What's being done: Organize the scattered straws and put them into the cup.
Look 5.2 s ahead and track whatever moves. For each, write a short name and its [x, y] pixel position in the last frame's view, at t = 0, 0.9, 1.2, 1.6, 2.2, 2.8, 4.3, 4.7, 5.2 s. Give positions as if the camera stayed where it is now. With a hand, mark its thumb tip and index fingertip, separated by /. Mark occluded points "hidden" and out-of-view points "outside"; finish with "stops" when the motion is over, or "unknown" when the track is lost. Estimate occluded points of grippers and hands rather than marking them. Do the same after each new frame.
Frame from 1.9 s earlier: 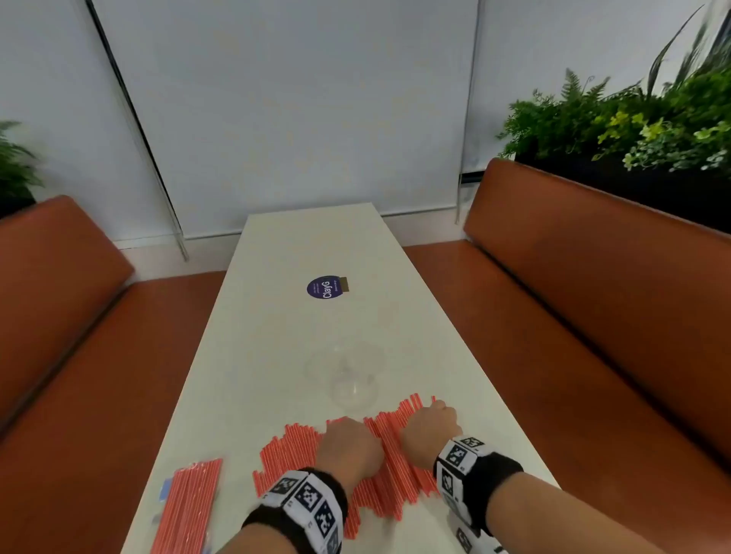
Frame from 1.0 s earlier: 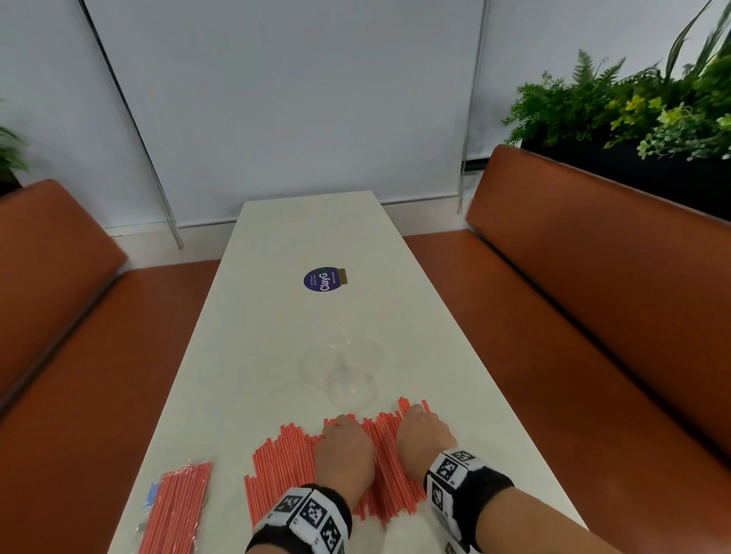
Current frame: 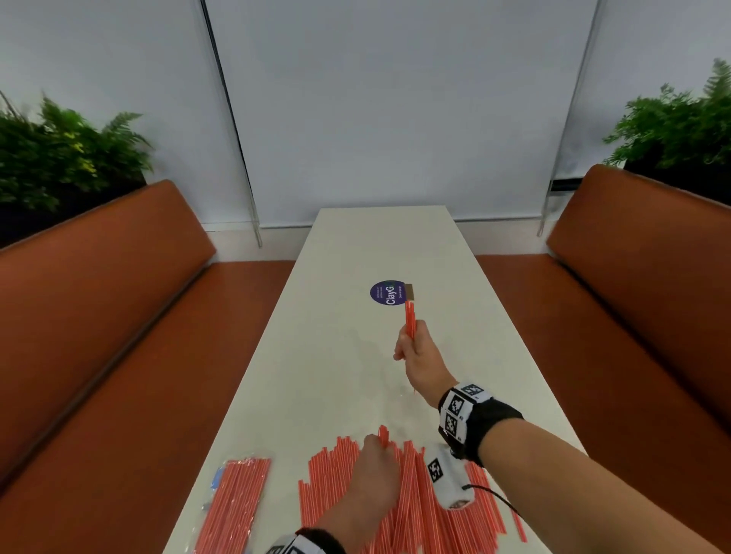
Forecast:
bunch of red straws: [410, 321] [402, 374] hidden hidden hidden hidden hidden hidden hidden
bunch of red straws: [383, 437] [374, 377] [400, 363] [395, 349] [403, 350] hidden hidden hidden hidden
bunch of red straws: hidden hidden hidden hidden hidden hidden hidden [439, 441] [441, 384]
left hand: [387, 441]/[394, 448] [383, 376]/[389, 385] [410, 366]/[414, 363] [391, 330]/[400, 333] [403, 356]/[398, 338] [405, 393]/[393, 363] [393, 490]/[389, 466] [383, 491]/[382, 454] unknown
right hand: [405, 332]/[400, 338] [417, 425]/[400, 413] [399, 420]/[379, 415] [429, 384]/[428, 362] [396, 396]/[423, 351] [411, 402]/[443, 362] [449, 470]/[447, 463] [451, 455]/[449, 451] [441, 398]/[437, 402]

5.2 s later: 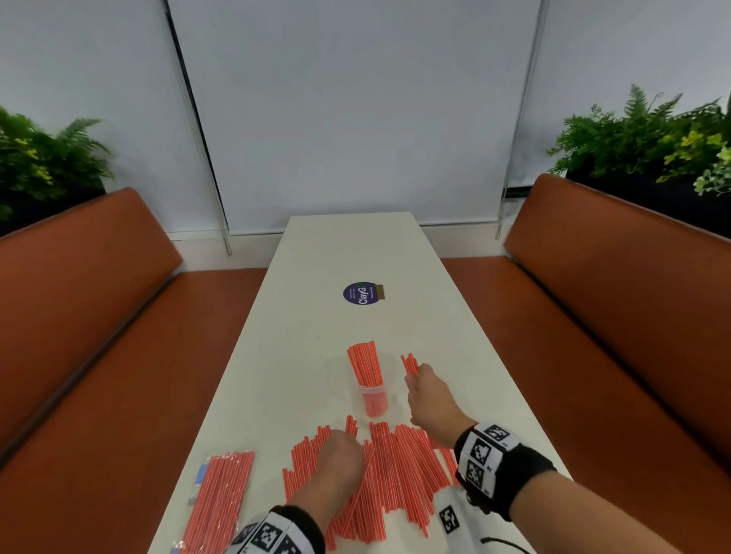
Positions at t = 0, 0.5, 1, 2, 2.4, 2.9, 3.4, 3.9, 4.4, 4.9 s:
bunch of red straws: [411, 368] [374, 308] hidden hidden hidden hidden hidden hidden hidden hidden
bunch of red straws: hidden [345, 423] [349, 419] [357, 365] [345, 327] [361, 339] hidden hidden hidden hidden
right hand: [411, 380]/[408, 384] [369, 313]/[365, 320] [366, 339]/[361, 328] [372, 395]/[351, 384] [362, 392]/[391, 336] [352, 386]/[366, 360] [355, 375]/[374, 353] [385, 412]/[409, 397] [402, 452]/[406, 439] [403, 449]/[404, 437]

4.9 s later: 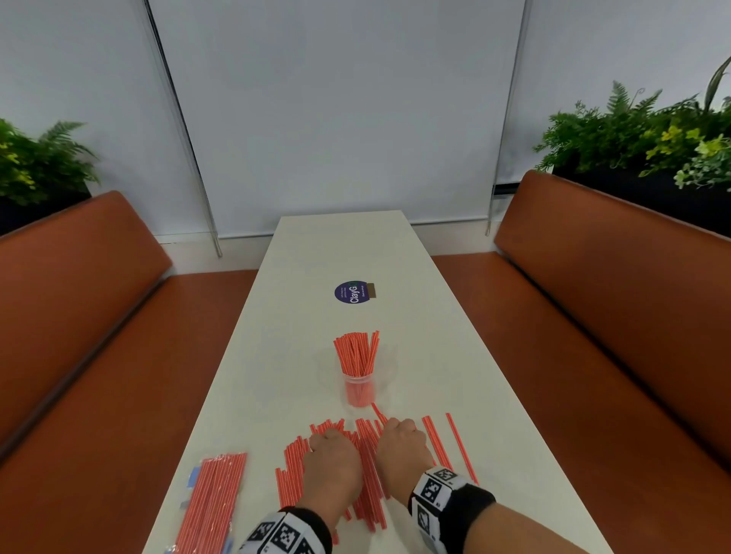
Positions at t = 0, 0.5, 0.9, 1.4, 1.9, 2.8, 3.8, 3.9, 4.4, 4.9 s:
bunch of red straws: [382, 418] [385, 378] [374, 293] hidden hidden hidden hidden hidden hidden hidden
bunch of red straws: hidden [339, 412] [335, 417] [329, 420] [343, 408] [354, 362] hidden hidden hidden hidden
left hand: [337, 475]/[326, 436] [343, 426]/[339, 422] [342, 429]/[347, 444] [328, 425]/[330, 425] [349, 408]/[354, 412] [359, 360]/[368, 361] [354, 339]/[341, 322] [352, 333]/[335, 309] [360, 337]/[361, 321] [343, 334]/[332, 306]
right hand: [395, 445]/[396, 433] [390, 405]/[386, 402] [371, 303]/[366, 309] [360, 332]/[361, 310] [337, 370]/[325, 361] [373, 384]/[354, 379] [341, 374]/[359, 347] [338, 380]/[359, 346] [330, 378]/[351, 338] [341, 381]/[386, 329]

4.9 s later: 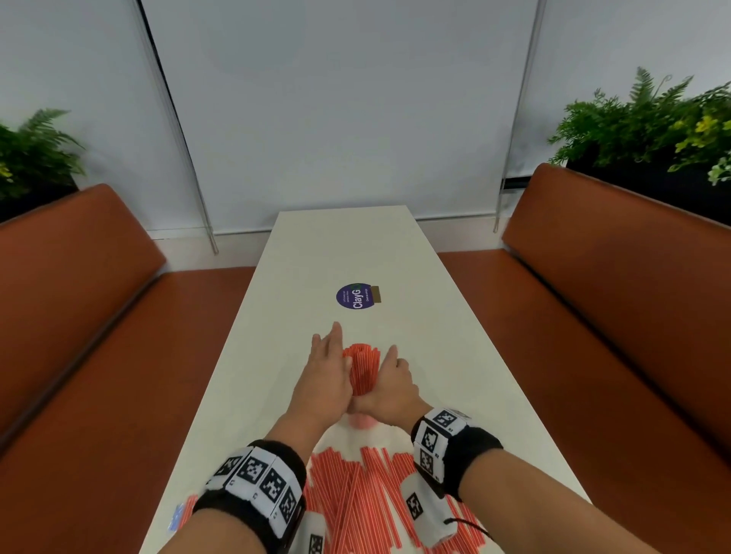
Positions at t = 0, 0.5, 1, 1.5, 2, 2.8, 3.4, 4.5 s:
bunch of red straws: hidden hidden [390, 455] [393, 452] [399, 450] [398, 322] hidden hidden
bunch of red straws: hidden hidden hidden [331, 458] [329, 449] [327, 442] [324, 444] [311, 397]
left hand: [348, 355]/[335, 321] [348, 474]/[324, 462] [335, 510]/[335, 485] [330, 513]/[318, 472] [332, 498]/[319, 461] [329, 462]/[336, 467] [332, 454]/[338, 464] [322, 402]/[333, 408]
right hand: [344, 408]/[395, 345] [403, 481]/[412, 463] [407, 484]/[411, 464] [406, 476]/[413, 467] [415, 473]/[420, 466] [390, 330]/[385, 340] [358, 351]/[359, 333] [357, 408]/[350, 447]

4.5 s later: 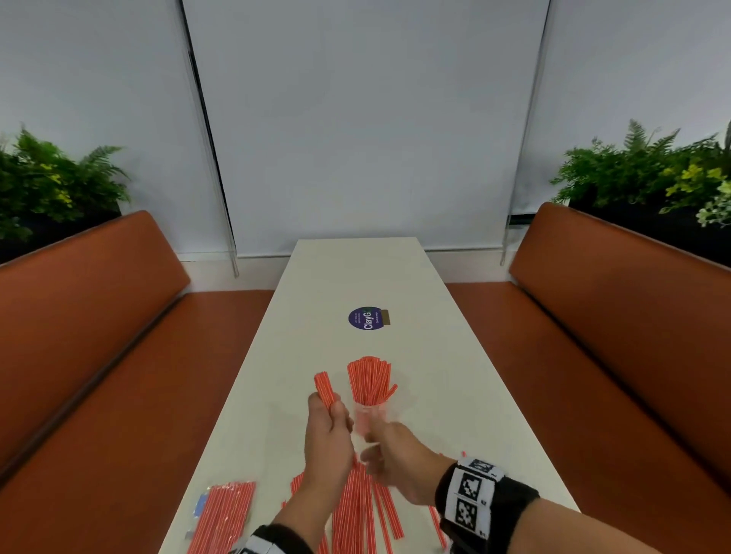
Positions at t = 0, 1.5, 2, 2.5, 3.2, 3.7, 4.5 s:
left hand: [337, 399]/[346, 405] [377, 367]/[363, 342] [394, 359]/[389, 364] [373, 348]/[376, 354] [369, 363]/[338, 342] [371, 373]/[347, 329] [371, 369]/[358, 344]

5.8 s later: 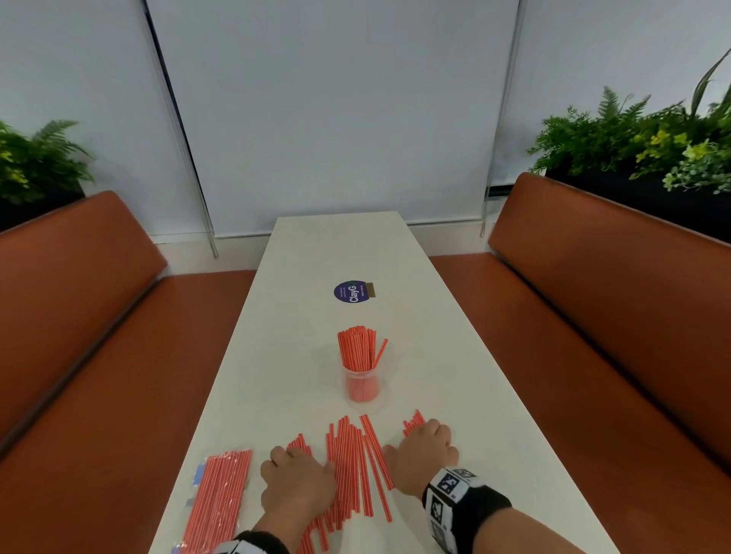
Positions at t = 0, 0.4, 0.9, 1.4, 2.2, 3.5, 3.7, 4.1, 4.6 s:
bunch of red straws: [413, 426] [373, 429] [366, 427] [370, 423] [385, 328] hidden hidden hidden hidden
bunch of red straws: [299, 447] [305, 443] [328, 432] [331, 427] [319, 414] [325, 419] [324, 419] [325, 418] [310, 355]
left hand: [328, 454]/[286, 446] [337, 455]/[299, 442] [320, 472]/[318, 441] [321, 464]/[312, 439] [325, 442]/[315, 431] [329, 441]/[324, 431] [327, 438]/[325, 432] [330, 418]/[336, 408] [323, 357]/[323, 345]
right hand: [388, 441]/[427, 429] [384, 447]/[385, 442] [372, 480]/[373, 480] [376, 459]/[378, 471] [378, 335]/[375, 339] [332, 326]/[340, 336] [323, 338]/[322, 329] [314, 390]/[307, 378] [349, 385]/[322, 421]

